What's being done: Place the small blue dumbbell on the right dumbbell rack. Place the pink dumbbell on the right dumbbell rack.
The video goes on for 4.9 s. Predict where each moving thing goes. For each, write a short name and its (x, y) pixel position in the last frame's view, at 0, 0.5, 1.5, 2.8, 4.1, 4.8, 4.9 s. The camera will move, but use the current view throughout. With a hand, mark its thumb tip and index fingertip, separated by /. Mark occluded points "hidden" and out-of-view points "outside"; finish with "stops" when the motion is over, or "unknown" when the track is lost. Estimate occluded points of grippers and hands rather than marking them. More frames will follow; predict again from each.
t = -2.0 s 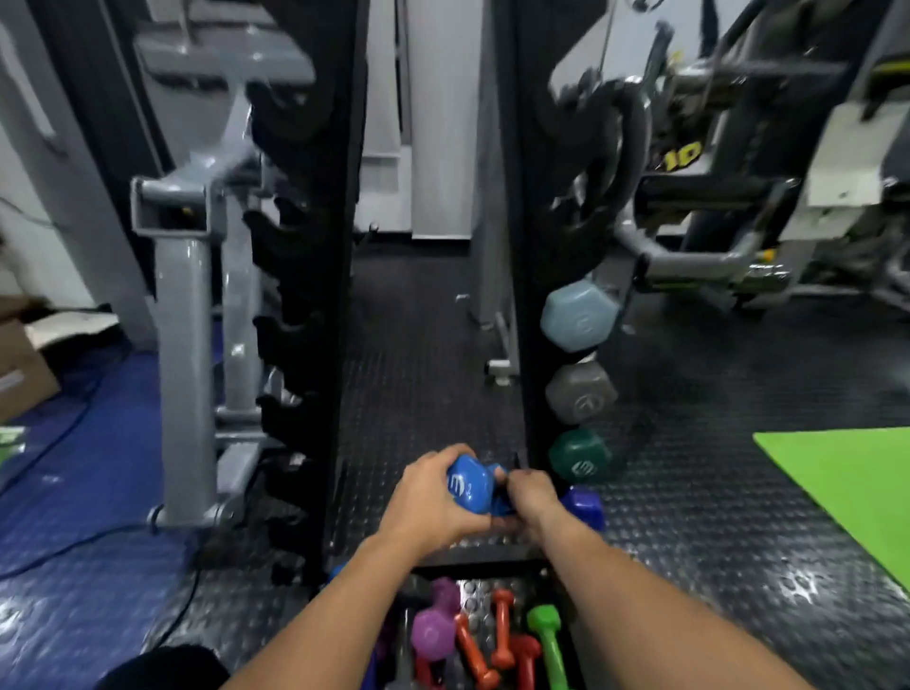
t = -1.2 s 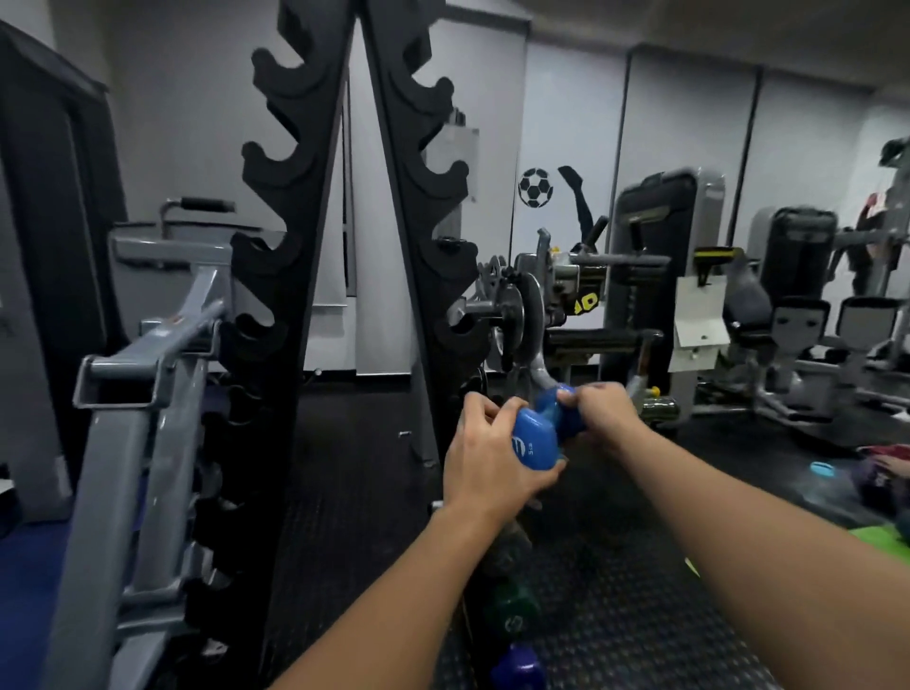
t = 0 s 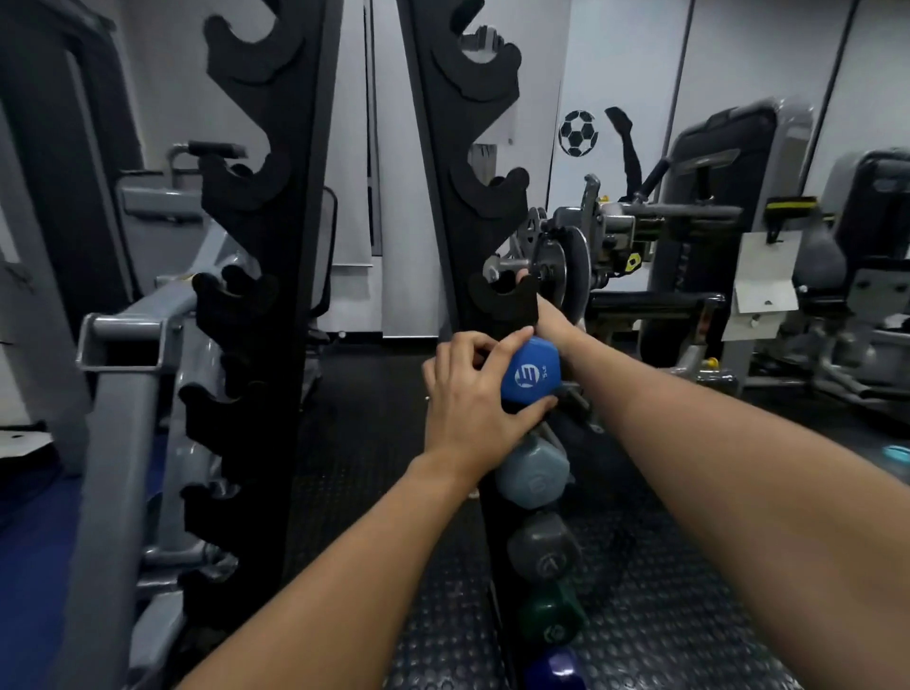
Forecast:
left hand: (552, 398)/(520, 326) (499, 424)/(476, 365) (466, 603)/(453, 587) outside outside outside (415, 677)/outside
right hand: (513, 275)/(491, 314) (536, 312)/(538, 337) outside outside outside outside outside

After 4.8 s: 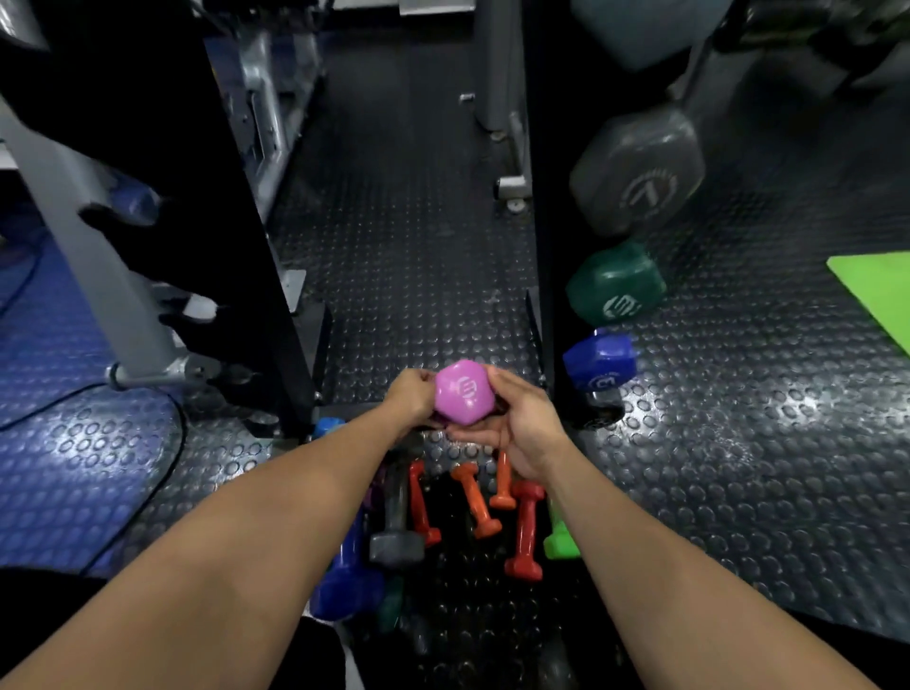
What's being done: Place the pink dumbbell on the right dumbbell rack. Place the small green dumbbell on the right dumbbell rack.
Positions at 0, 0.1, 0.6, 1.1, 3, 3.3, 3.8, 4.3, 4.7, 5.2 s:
pink dumbbell: (462, 393) (465, 381) (510, 229) hidden hidden hidden hidden hidden hidden hidden
left hand: (438, 384)/(445, 389) (442, 354)/(445, 369) (448, 160)/(451, 181) unknown
right hand: (485, 376)/(466, 376) (487, 362)/(471, 363) (542, 213)/(568, 217) unknown

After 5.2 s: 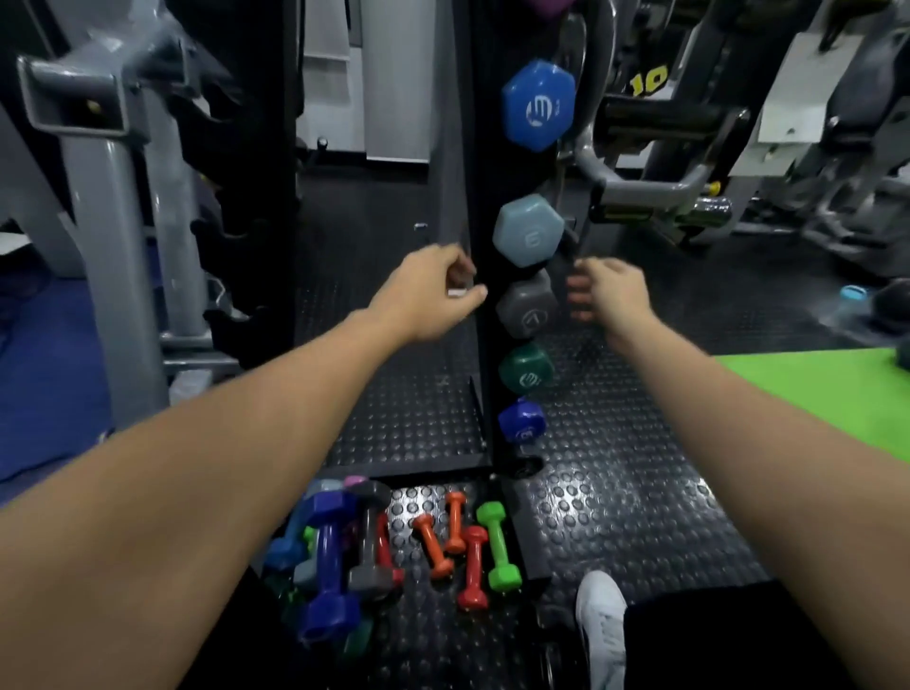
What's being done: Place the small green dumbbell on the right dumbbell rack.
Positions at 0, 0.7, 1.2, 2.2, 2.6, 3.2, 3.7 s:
small bright green dumbbell: (498, 546) (498, 546) (498, 546) (494, 528) (498, 487) (513, 421) (561, 256)
left hand: (488, 292)/(473, 280) (506, 429)/(497, 419) (506, 507)/(503, 497) (485, 499)/(481, 505) (478, 474)/(484, 490) (488, 408)/(485, 420) (530, 242)/(502, 241)
right hand: (581, 268)/(571, 272) (519, 467)/(516, 473) (516, 548)/(505, 562) (539, 511)/(529, 526) (540, 479)/(529, 480) (532, 416)/(540, 403) (636, 245)/(630, 231)

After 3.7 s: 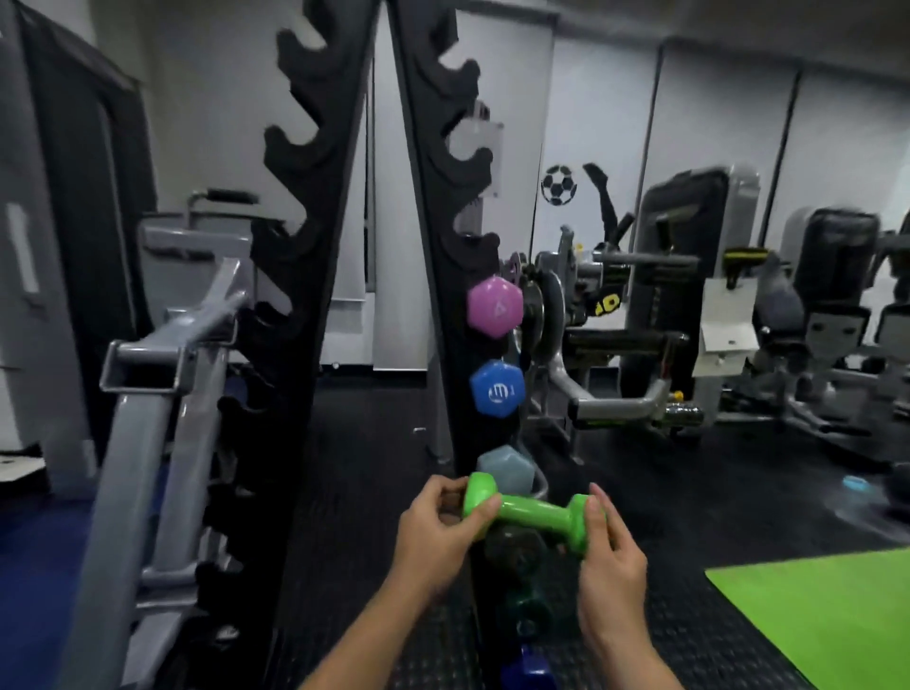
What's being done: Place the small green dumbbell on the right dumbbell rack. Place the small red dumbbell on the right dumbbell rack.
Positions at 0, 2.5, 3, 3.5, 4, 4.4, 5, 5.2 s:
small bright green dumbbell: (529, 512) (483, 224) stops
left hand: (500, 503)/(478, 497) (481, 256)/(455, 199) (462, 372)/(442, 346) (459, 551)/(447, 545) outside outside outside outside
right hand: (595, 497)/(589, 481) (492, 205)/(483, 218) (551, 319)/(542, 333) (540, 556)/(535, 555) outside outside outside outside

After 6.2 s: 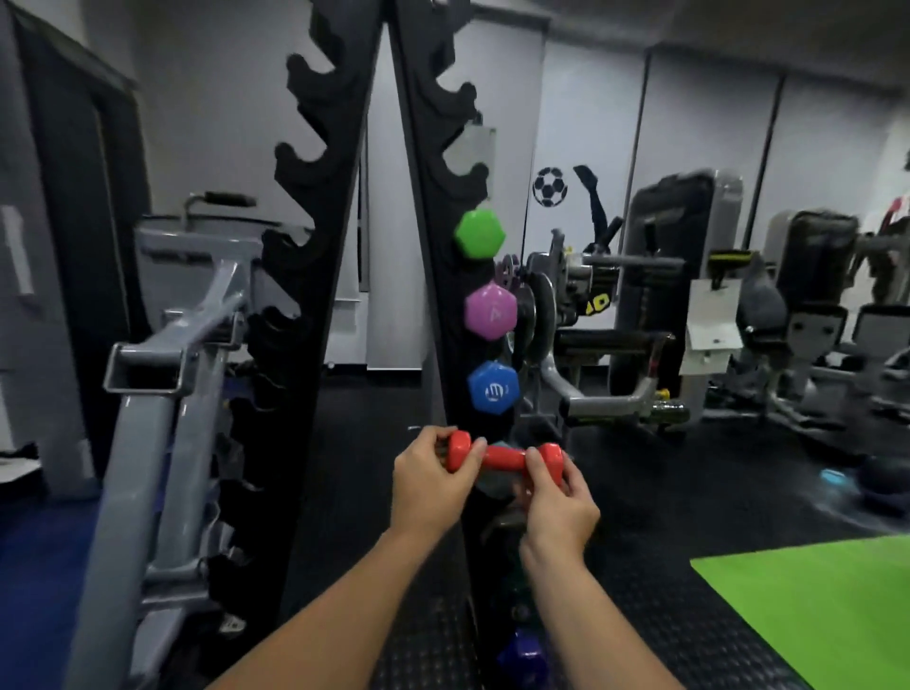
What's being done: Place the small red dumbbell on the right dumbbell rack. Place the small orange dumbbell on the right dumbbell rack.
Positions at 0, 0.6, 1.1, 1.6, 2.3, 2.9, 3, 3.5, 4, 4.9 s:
small red dumbbell: (505, 458) (530, 323) (542, 189) (489, 142) (472, 157) stops
left hand: (485, 444)/(461, 439) (529, 312)/(488, 314) (455, 140)/(421, 126) (423, 136)/(408, 138) (421, 136)/(409, 134) (421, 141)/(408, 136) (421, 157)/(411, 152) (433, 316)/(429, 315) (446, 535)/(442, 535) outside
right hand: (529, 453)/(548, 448) (528, 313)/(561, 314) (543, 167)/(555, 171) (487, 127)/(490, 129) (453, 152)/(455, 171) (463, 155)/(463, 164) (480, 164)/(478, 173) (533, 279)/(525, 284) (527, 541)/(524, 545) outside

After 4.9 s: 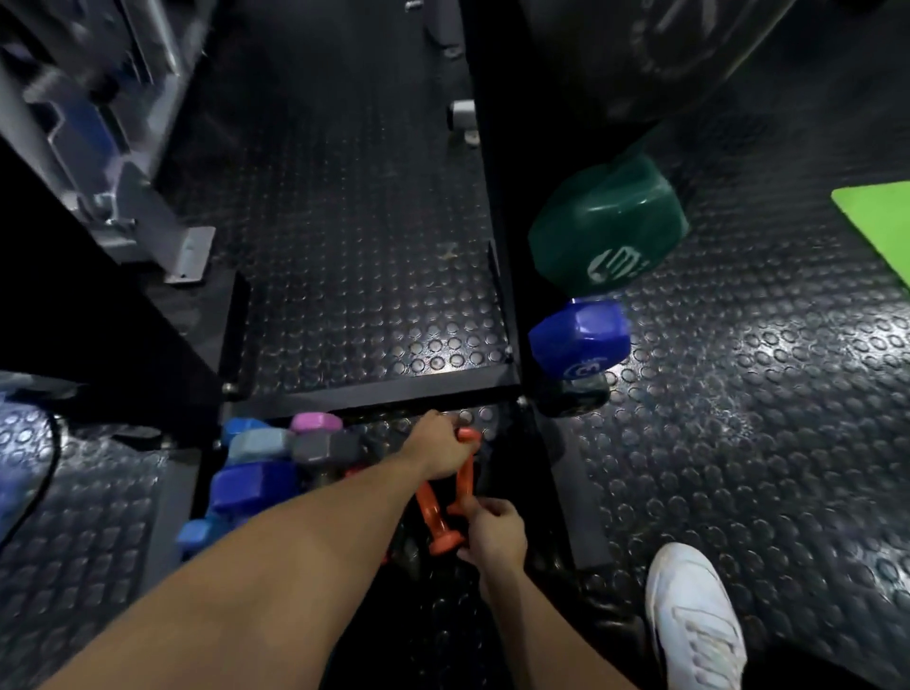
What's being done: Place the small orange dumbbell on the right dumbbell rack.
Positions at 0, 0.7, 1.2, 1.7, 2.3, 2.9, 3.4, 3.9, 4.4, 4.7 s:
small orange dumbbell: (465, 472) (474, 467) (486, 452) (499, 470) (642, 456) hidden hidden hidden hidden hidden
left hand: (478, 446)/(466, 428) (480, 433)/(472, 419) (471, 425)/(469, 416) (482, 484)/(478, 448) (634, 529)/(591, 427) unknown
right hand: (461, 500)/(467, 505) (472, 479)/(481, 464) (487, 468)/(504, 474) (508, 475)/(512, 476) (620, 417)/(637, 405) unknown

